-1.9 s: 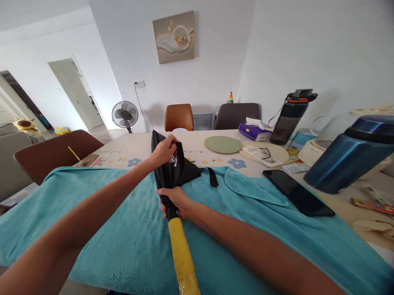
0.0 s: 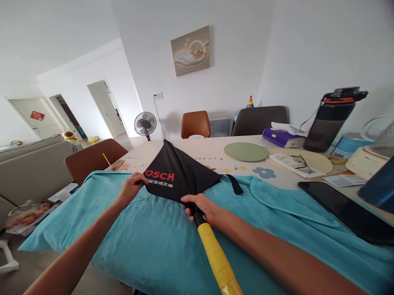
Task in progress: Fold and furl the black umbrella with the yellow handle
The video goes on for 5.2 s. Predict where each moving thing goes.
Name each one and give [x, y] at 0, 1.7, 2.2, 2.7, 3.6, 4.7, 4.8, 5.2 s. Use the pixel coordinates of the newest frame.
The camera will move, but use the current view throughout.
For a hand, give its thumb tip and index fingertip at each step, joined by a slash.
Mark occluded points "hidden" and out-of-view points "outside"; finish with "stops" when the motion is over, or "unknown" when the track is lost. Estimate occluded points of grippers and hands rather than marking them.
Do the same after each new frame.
black umbrella with yellow handle: [187, 195] [193, 188] [187, 193] [191, 189] [190, 200] [187, 197] stops
right hand: [181, 199]/[185, 201] [182, 186]/[186, 191] [180, 191]/[178, 199] [182, 192]/[187, 198] [178, 205]/[183, 206] stops

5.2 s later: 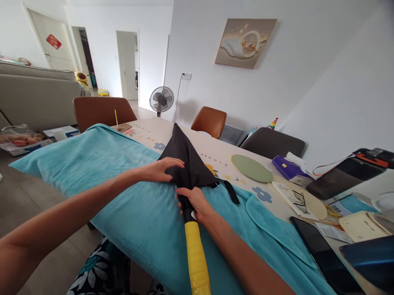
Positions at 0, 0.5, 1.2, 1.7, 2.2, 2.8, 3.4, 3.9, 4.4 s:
black umbrella with yellow handle: [187, 184] [186, 184] [185, 184] [185, 182] [186, 181] [185, 184] [186, 180] [195, 176] [200, 178]
left hand: [166, 174]/[182, 170] [177, 185]/[185, 182] [175, 184]/[182, 181] [172, 177]/[177, 181] [170, 176]/[173, 181] [170, 179]/[187, 179] [170, 178]/[183, 175] [160, 174]/[172, 172] [191, 179]/[193, 182]
right hand: [176, 190]/[179, 193] [179, 187]/[179, 189] [179, 188]/[177, 188] [181, 182]/[180, 188] [184, 180]/[180, 187] [189, 182]/[179, 184] [181, 184]/[180, 188] [191, 174]/[194, 180] [194, 175]/[194, 179]

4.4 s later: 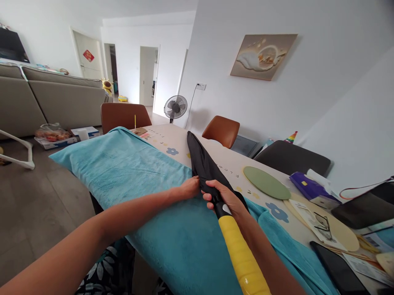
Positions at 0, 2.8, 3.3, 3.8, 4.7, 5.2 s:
black umbrella with yellow handle: [211, 185] [204, 173] [208, 172] [199, 178] [197, 183] [202, 180]
right hand: [206, 181]/[206, 185] [199, 173]/[198, 182] [203, 173]/[203, 180] [192, 179]/[192, 186] [193, 181]/[195, 184] [194, 180]/[195, 183]

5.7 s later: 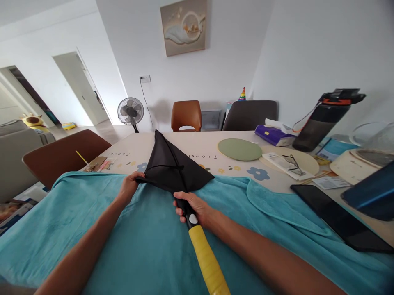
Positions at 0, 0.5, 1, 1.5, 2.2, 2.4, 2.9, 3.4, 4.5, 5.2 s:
left hand: [142, 179]/[144, 178] [135, 174]/[136, 175] [143, 195]/[150, 196] [166, 207]/[168, 208] [169, 195]/[170, 197] [171, 194]/[172, 194] [169, 196]/[169, 199] [174, 193]/[174, 205] [172, 196]/[173, 208] [128, 182]/[124, 180]
right hand: [174, 194]/[176, 199] [173, 196]/[176, 200] [172, 199]/[175, 200] [172, 198]/[175, 200] [173, 196]/[174, 199] [177, 187]/[175, 199] [176, 189]/[173, 199] [174, 188]/[173, 202] [171, 194]/[172, 201] [171, 197]/[176, 200]

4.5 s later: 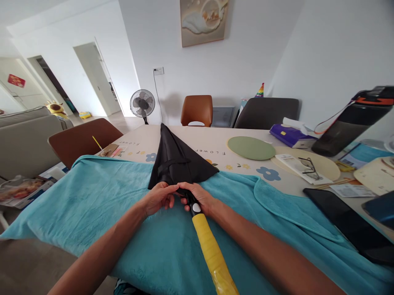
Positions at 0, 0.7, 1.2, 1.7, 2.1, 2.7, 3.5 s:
left hand: [179, 185]/[179, 196] [138, 168]/[135, 167] [154, 171]/[157, 168] [158, 174]/[160, 172] [156, 177]/[162, 175] [151, 171]/[148, 165] [158, 168]/[158, 158]

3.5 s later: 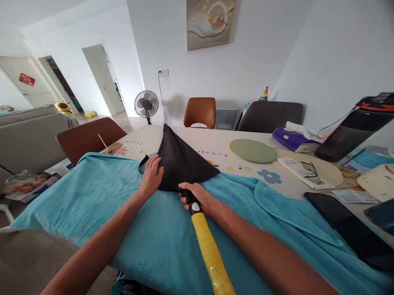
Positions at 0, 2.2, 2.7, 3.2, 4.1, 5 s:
black umbrella with yellow handle: [185, 180] [186, 172] [196, 168] [188, 179] stops
right hand: [179, 184]/[183, 188] [181, 175]/[181, 179] [188, 167]/[191, 176] [181, 184]/[184, 189] stops

